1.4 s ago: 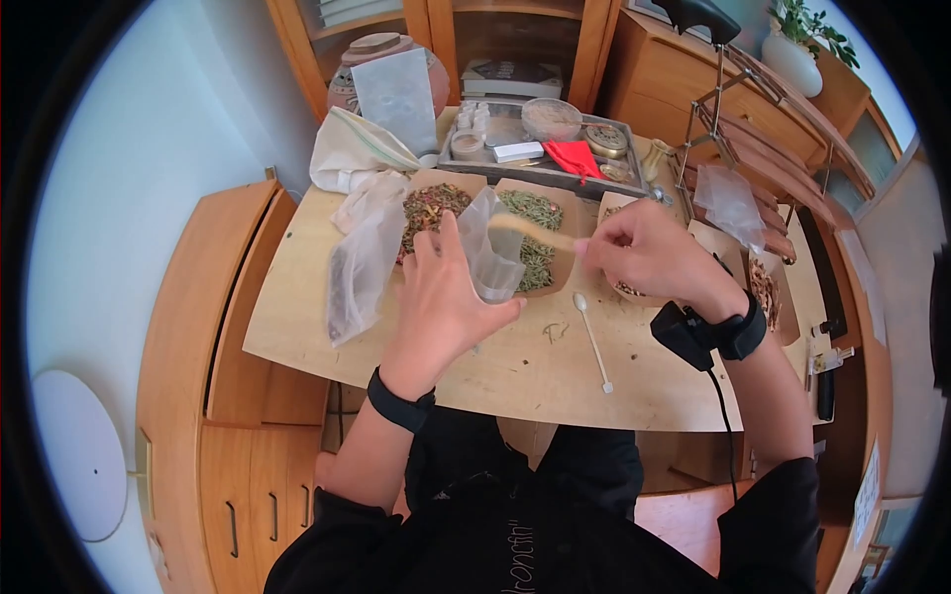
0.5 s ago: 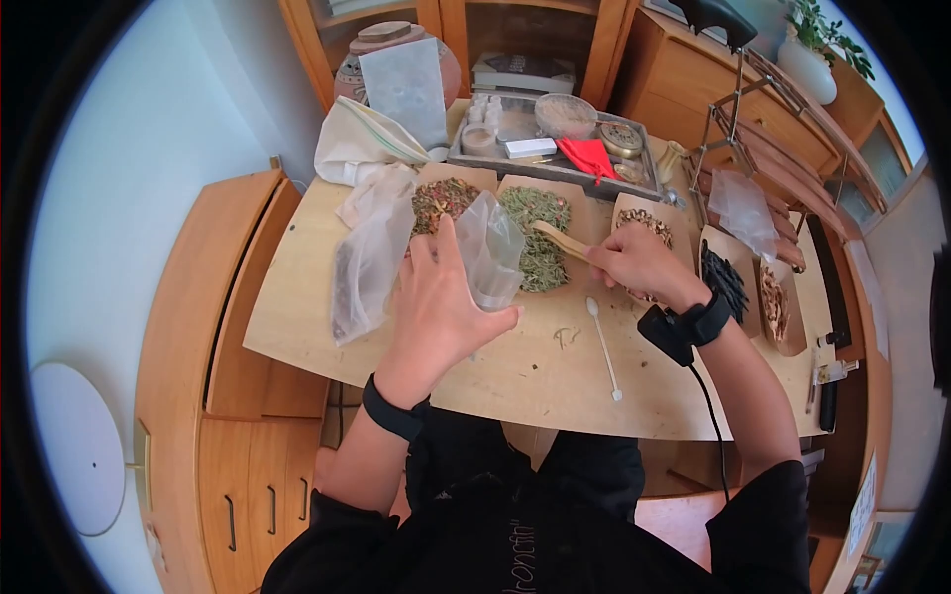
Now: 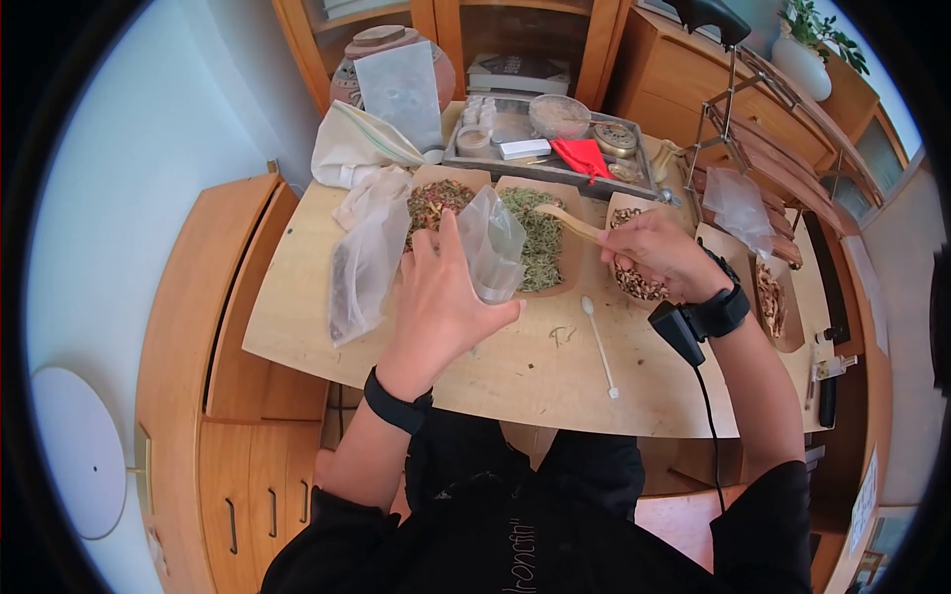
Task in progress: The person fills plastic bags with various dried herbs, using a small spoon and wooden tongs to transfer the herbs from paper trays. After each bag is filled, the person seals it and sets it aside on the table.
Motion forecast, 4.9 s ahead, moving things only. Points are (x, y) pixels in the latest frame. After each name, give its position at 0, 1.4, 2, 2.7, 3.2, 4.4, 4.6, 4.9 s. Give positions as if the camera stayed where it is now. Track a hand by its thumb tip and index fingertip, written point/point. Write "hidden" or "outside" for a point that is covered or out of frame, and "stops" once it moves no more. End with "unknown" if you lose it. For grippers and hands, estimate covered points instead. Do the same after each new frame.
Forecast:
wooden tongs: (580, 227) (565, 255) (571, 242) (544, 241) (576, 253) (555, 240) (553, 243) (592, 268)
right hand: (600, 234)/(609, 263) (584, 257)/(595, 289) (595, 250)/(601, 275) (572, 249)/(596, 276) (597, 254)/(613, 283) (589, 246)/(603, 278) (589, 258)/(608, 281) (615, 265)/(636, 290)

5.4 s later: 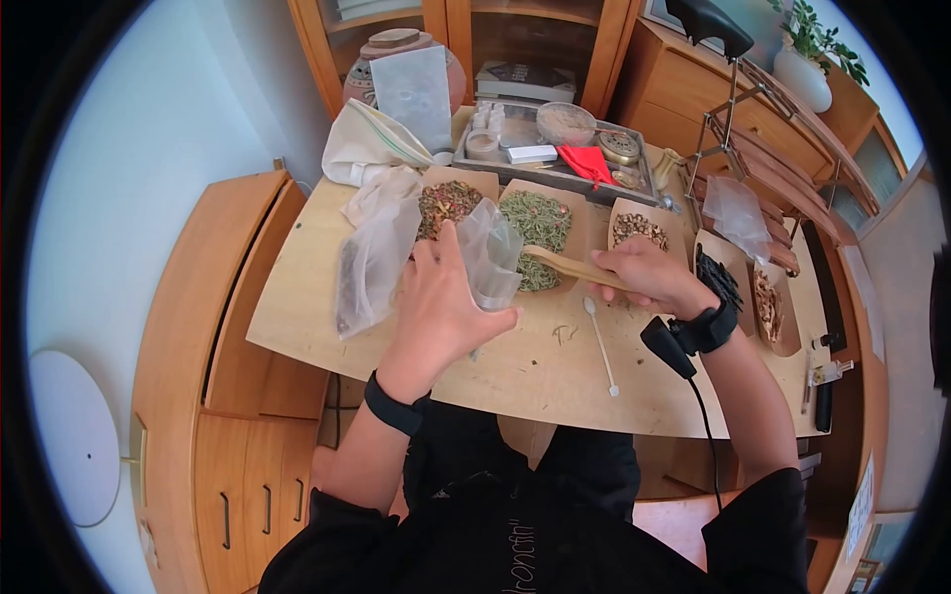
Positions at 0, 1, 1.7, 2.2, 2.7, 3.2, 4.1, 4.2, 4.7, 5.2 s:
wooden tongs: (574, 267) (587, 220) (597, 248) (560, 257) (558, 260) (589, 227) (584, 240) (583, 232) (572, 244) (575, 250)
right hand: (592, 257)/(596, 289) (616, 229)/(620, 255) (613, 249)/(630, 279) (571, 253)/(579, 283) (568, 259)/(582, 284) (616, 236)/(625, 264) (605, 243)/(616, 271) (602, 234)/(612, 261) (593, 235)/(602, 268) (604, 253)/(606, 279)

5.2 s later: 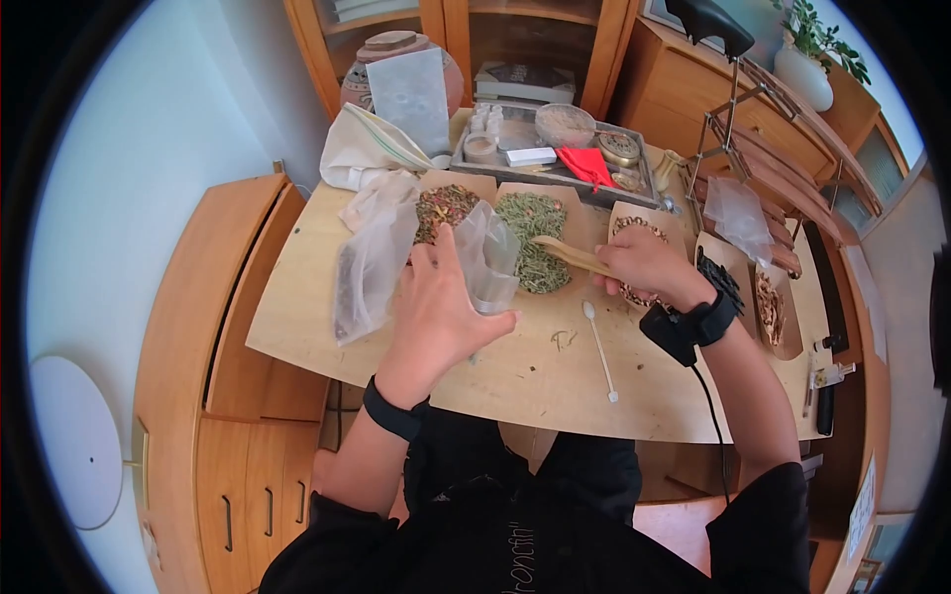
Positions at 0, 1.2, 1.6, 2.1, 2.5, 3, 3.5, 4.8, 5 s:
wooden tongs: (574, 255) (589, 228) (563, 243) (551, 277) (558, 242) (597, 247) (586, 267) (557, 257) (566, 243)
right hand: (603, 258)/(605, 285) (615, 238)/(623, 267) (590, 267)/(611, 281) (568, 295)/(579, 286) (575, 266)/(589, 259) (619, 260)/(639, 280) (607, 261)/(617, 293) (592, 260)/(603, 289) (595, 256)/(610, 287)

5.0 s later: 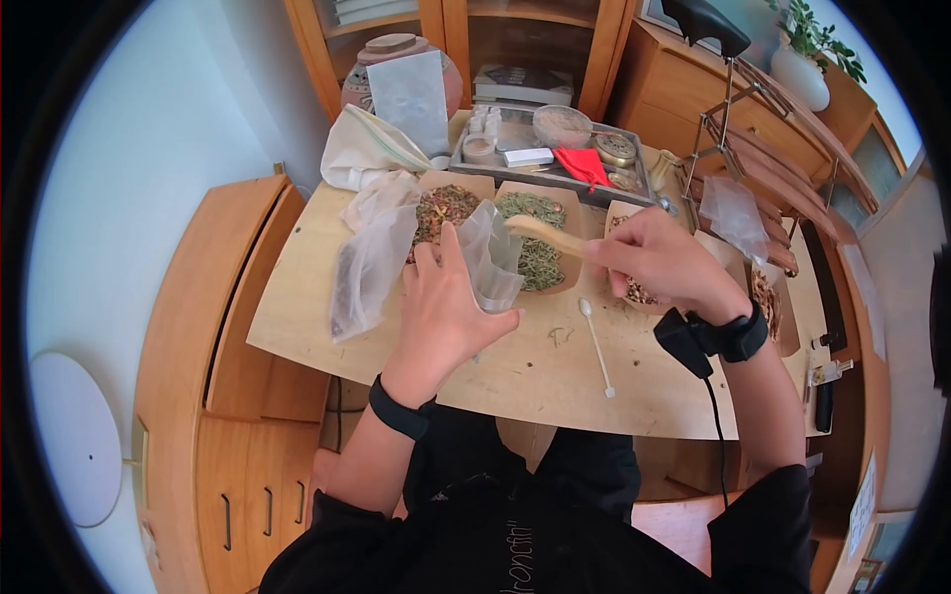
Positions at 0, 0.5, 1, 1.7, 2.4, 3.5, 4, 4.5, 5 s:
wooden tongs: (562, 239) (576, 255) (558, 247) (542, 252) (568, 263) (572, 247) (533, 253) (584, 248) (546, 239)
right hand: (590, 251)/(605, 282) (591, 246)/(601, 283) (577, 253)/(584, 277) (570, 258)/(591, 289) (594, 258)/(605, 292) (593, 256)/(605, 276) (560, 262)/(581, 286) (600, 245)/(610, 279) (561, 242)/(576, 274)

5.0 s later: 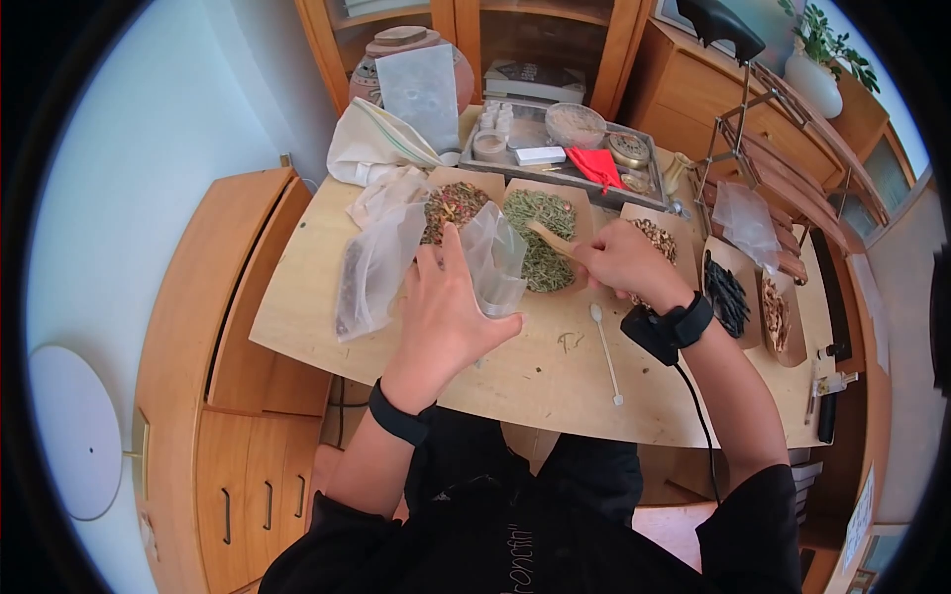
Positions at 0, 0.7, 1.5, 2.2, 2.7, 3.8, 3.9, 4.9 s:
wooden tongs: (559, 242) (586, 223) (588, 253) (557, 255) (585, 228) (572, 265) (565, 263) (576, 235)
right hand: (574, 246)/(588, 278) (611, 235)/(619, 264) (607, 256)/(621, 286) (568, 256)/(584, 284) (606, 239)/(617, 266) (590, 266)/(605, 300) (580, 262)/(595, 294) (607, 240)/(618, 275)

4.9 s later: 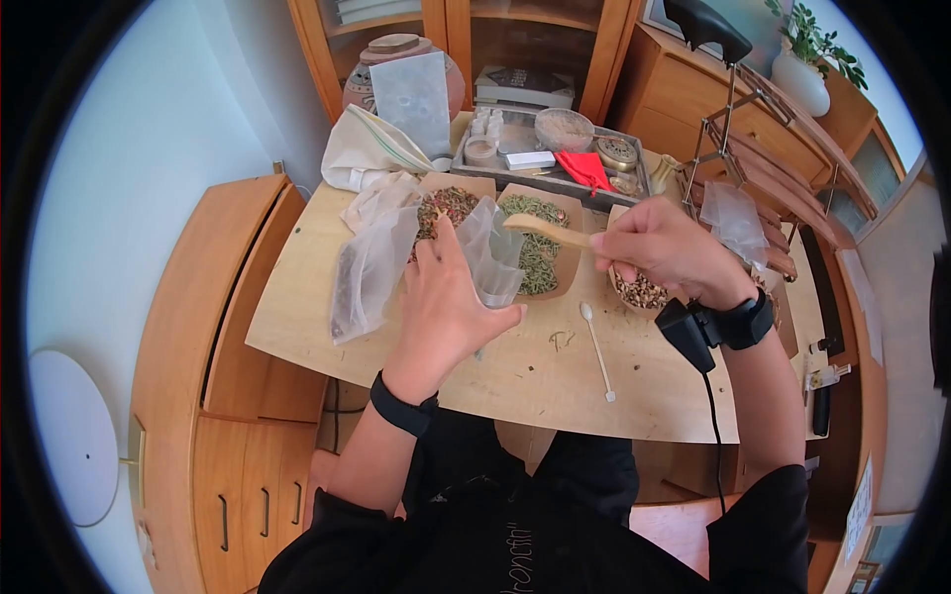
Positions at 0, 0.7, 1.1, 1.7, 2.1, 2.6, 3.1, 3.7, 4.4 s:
wooden tongs: (565, 235) (590, 248) (554, 240) (573, 230) (571, 220) (569, 217) (579, 263) (553, 255) (555, 277)
clear plastic bag: (490, 252) (487, 255) (487, 254) (493, 253) (495, 248) (491, 252) (462, 265) (456, 291) (472, 290)
left hand: (510, 310)/(438, 221) (505, 311)/(434, 224) (503, 311)/(435, 222) (510, 312)/(438, 224) (513, 303)/(437, 215) (514, 305)/(434, 219) (508, 320)/(409, 233) (492, 339)/(405, 262) (510, 331)/(427, 259)
right hand: (594, 239)/(607, 272) (611, 247)/(621, 277) (568, 240)/(582, 271) (590, 237)/(599, 263) (597, 224)/(610, 255) (593, 228)/(622, 265) (602, 265)/(610, 291) (578, 257)/(595, 268) (593, 290)/(610, 292)

